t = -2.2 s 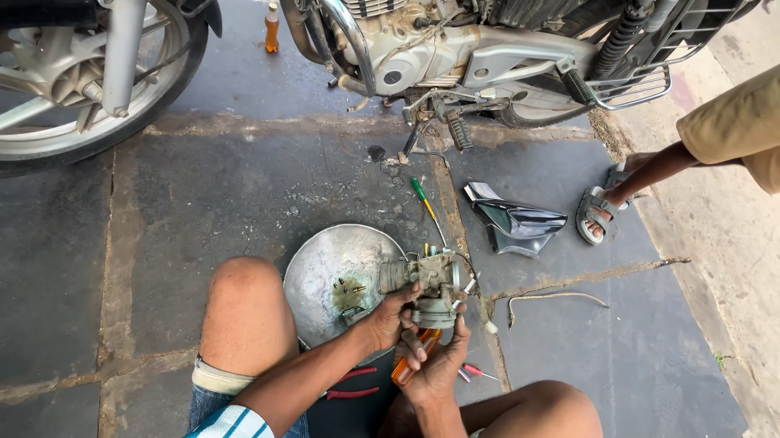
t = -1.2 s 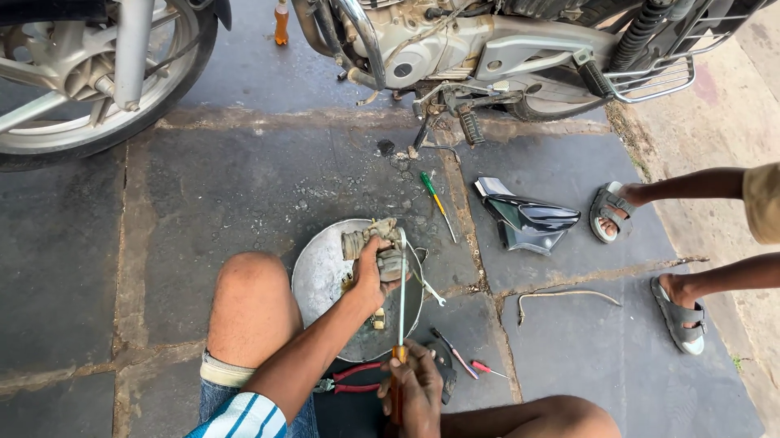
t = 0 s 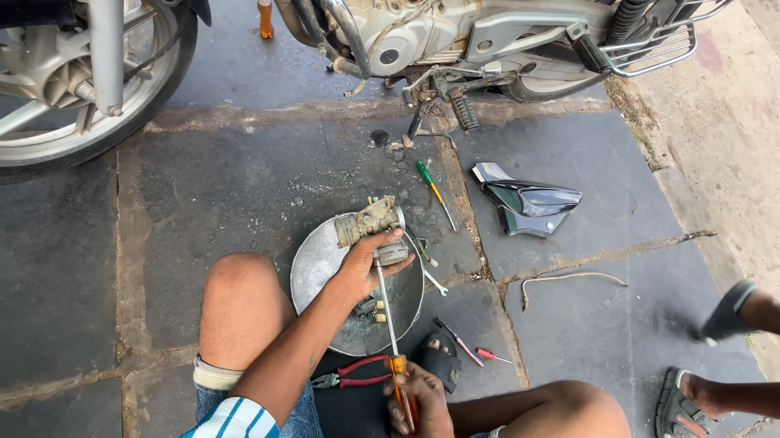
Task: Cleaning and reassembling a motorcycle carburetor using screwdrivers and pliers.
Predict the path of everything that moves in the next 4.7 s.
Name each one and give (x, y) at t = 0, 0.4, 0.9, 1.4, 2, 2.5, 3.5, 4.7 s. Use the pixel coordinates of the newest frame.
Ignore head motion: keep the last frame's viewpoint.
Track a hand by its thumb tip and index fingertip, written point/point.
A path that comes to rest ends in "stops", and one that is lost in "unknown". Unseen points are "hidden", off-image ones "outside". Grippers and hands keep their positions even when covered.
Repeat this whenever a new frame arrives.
grey metal carburetor: (375, 229) (376, 235) (380, 238) (374, 243) (386, 244) (386, 252) (383, 271) (369, 259)
orange-handled screwdriver: (395, 347) (381, 344) (383, 342) (385, 345) (379, 340) (375, 354) (371, 368) (381, 354)
left hand: (398, 234)/(397, 233) (398, 242)/(398, 241) (402, 253)/(401, 248) (399, 255)/(395, 251) (405, 269)/(409, 255) (409, 274)/(409, 261) (402, 291)/(400, 283) (398, 267)/(387, 261)
right hand: (403, 371)/(391, 358) (394, 368)/(366, 381) (394, 362)/(378, 399) (382, 365)/(381, 395) (360, 366)/(373, 383) (354, 373)/(367, 387) (344, 398)/(363, 408) (374, 366)/(378, 385)

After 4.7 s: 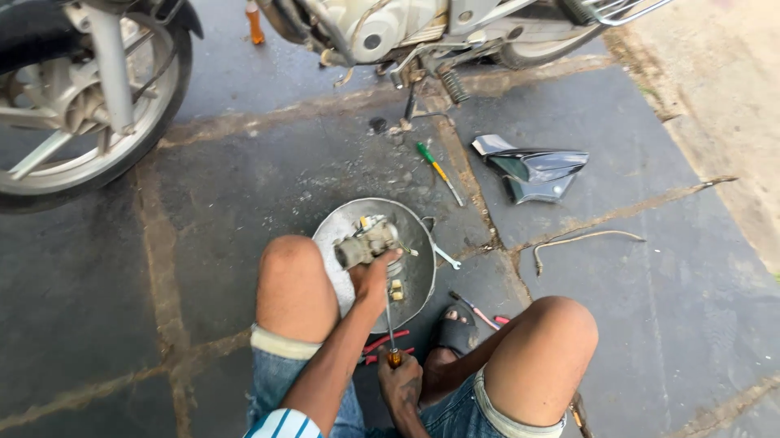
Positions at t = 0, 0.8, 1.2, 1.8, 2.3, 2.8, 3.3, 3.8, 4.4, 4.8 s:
grey metal carburetor: (370, 246) (363, 248) (359, 246) (361, 247) (361, 248) (368, 247) (377, 250) (419, 290) (416, 287) (401, 280)
orange-handled screwdriver: (391, 337) (402, 342) (426, 343) (426, 340) (428, 352) (428, 348) (430, 354) (468, 307) (436, 317) (419, 307)
left hand: (399, 251)/(388, 247) (380, 247)/(384, 246) (371, 242)/(376, 244) (374, 242)/(378, 245) (374, 248)/(379, 247) (381, 255)/(385, 253) (386, 263)/(392, 251) (418, 304)/(429, 296) (434, 300)/(416, 276) (425, 291)/(423, 292)
right hand: (385, 349)/(391, 366) (420, 370)/(421, 357) (428, 372)/(444, 353) (429, 367)/(443, 351) (446, 364)/(433, 365) (450, 368)/(432, 365) (427, 384)/(430, 381) (412, 323)/(423, 321) (407, 328)/(437, 311) (411, 330)/(429, 308)

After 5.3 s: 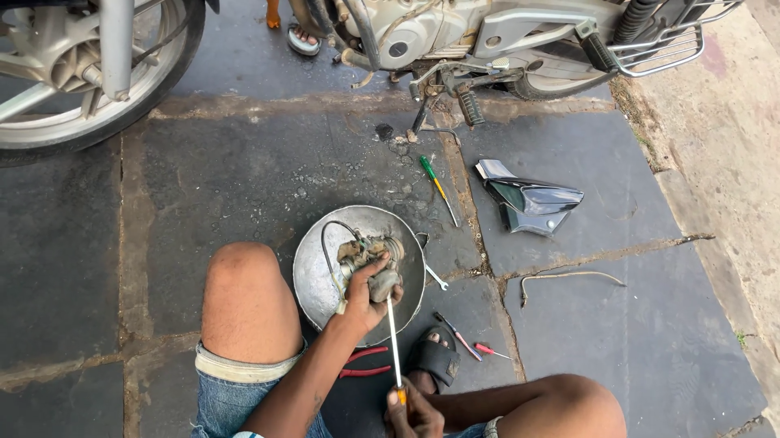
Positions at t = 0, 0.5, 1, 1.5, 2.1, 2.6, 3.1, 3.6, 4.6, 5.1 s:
grey metal carburetor: (372, 263) (365, 263) (363, 262) (386, 265) (399, 283) (396, 284) (397, 287) (399, 289) (390, 273) (381, 274)
orange-handled screwdriver: (396, 361) (375, 356) (375, 355) (385, 367) (382, 372) (377, 377) (379, 378) (378, 382) (379, 368) (369, 369)
left hand: (385, 260)/(390, 264) (373, 253)/(378, 264) (378, 260)/(380, 263) (405, 279)/(397, 285) (415, 298)/(412, 300) (411, 305)/(408, 292) (411, 309)/(407, 296) (416, 312)/(408, 298) (401, 291)/(396, 278) (394, 280)/(390, 274)
right hand: (393, 393)/(398, 379) (372, 391)/(381, 380) (374, 389)/(375, 378) (387, 396)/(371, 399) (361, 395)/(372, 435) (358, 394)/(365, 436) (356, 398)/outside (359, 397)/(358, 436) (360, 388)/(367, 426) (351, 396)/(359, 427)

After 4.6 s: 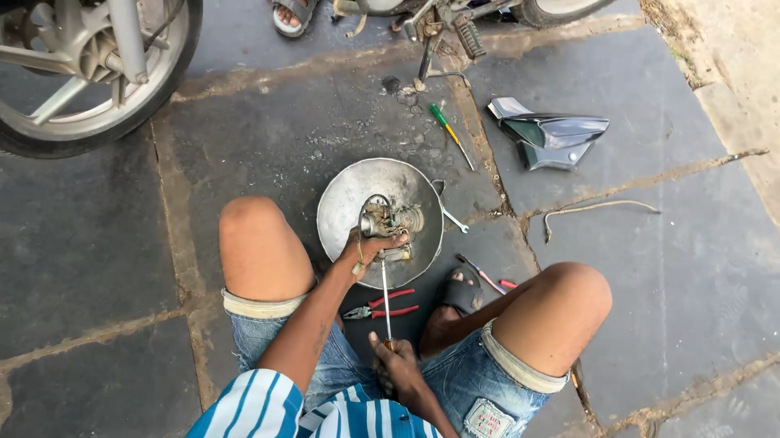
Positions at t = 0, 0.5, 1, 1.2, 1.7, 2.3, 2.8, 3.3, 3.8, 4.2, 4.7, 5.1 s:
grey metal carburetor: (391, 225) (383, 227) (379, 220) (385, 226) (393, 235) (402, 238) (408, 236) (405, 236) (385, 232) (388, 231) (399, 259) (412, 268)
orange-handled screwdriver: (388, 314) (380, 315) (382, 312) (383, 317) (384, 328) (387, 335) (391, 335) (397, 339) (385, 320) (390, 316) (472, 251) (445, 244)
left hand: (403, 241)/(399, 230) (395, 231)/(393, 227) (390, 228)/(392, 228) (399, 233)/(396, 227) (404, 245)/(401, 239) (420, 248)/(411, 237) (433, 250)/(422, 238) (435, 251)/(408, 229) (393, 230)/(392, 239) (388, 225)/(399, 231) (406, 251)/(411, 258) (411, 257)/(406, 268)
right hand: (371, 333)/(380, 366) (364, 340)/(374, 368) (379, 341)/(380, 362) (372, 340)/(386, 369) (364, 361)/(381, 380) (367, 366)/(383, 384) (373, 353)/(380, 380) (383, 350)/(383, 373) (368, 353)/(383, 374) (375, 354)/(387, 382) (447, 276)/(454, 266) (418, 289)/(437, 258)

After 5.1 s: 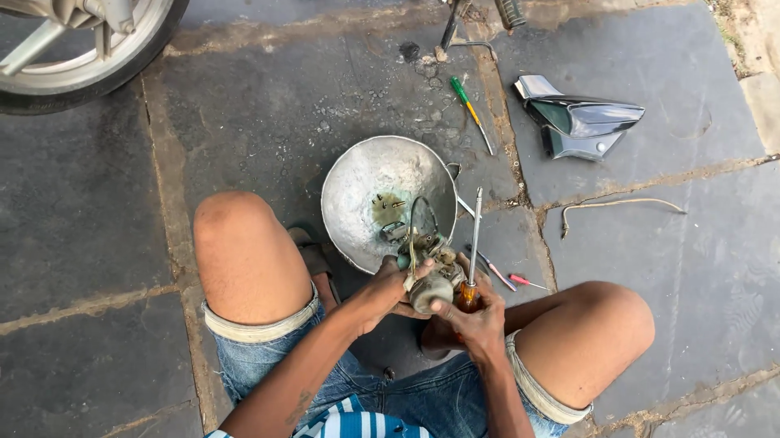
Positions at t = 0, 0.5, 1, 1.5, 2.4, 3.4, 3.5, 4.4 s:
grey metal carburetor: (429, 273) (427, 271) (430, 275) (423, 276) (459, 272) (417, 263) (432, 262) (419, 283)
orange-handled screwdriver: (472, 258) (464, 261) (480, 264) (466, 268) (552, 301) (458, 287) stops
left hand: (430, 263)/(422, 270) (421, 257)/(405, 271) (415, 251)/(401, 262) (413, 256)/(398, 253) (477, 291)/(454, 243) (435, 274)/(406, 236) (450, 271)/(417, 237) (438, 299)/(405, 256)
right hand: (436, 298)/(457, 260) (425, 301)/(449, 267) (433, 298)/(459, 269) (426, 304)/(454, 276) (532, 306)/(536, 297) (397, 344)/(417, 332) (388, 350)/(410, 334) (445, 300)/(408, 256)

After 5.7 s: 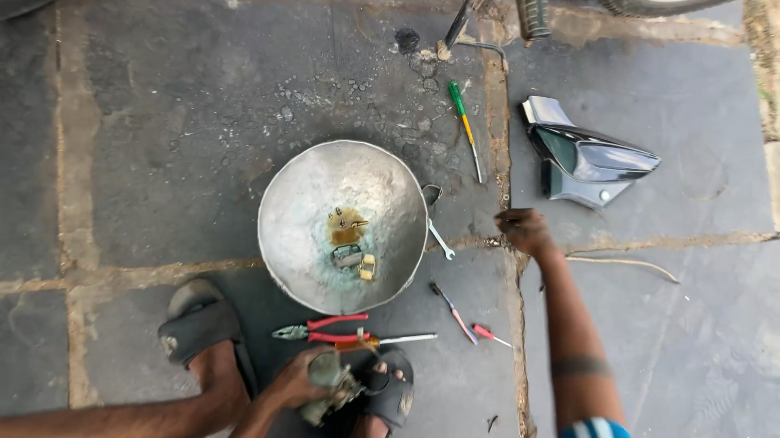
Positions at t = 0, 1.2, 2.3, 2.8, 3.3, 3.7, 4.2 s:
grey metal carburetor: (330, 384) (316, 382) (317, 343) (319, 355) (322, 356) (271, 421) (271, 421)
green and yellow screwdriver: (466, 129) (517, 365) hidden hidden (646, 398) outside outside
left hand: (341, 396)/(338, 356) (320, 398)/(308, 351) (310, 340)/(304, 328) (313, 345)/(309, 337) (318, 351)/(316, 347) outside/(361, 424) (418, 407)/(396, 405)
right hand: (498, 220)/(499, 216) (485, 388)/(480, 383) unknown

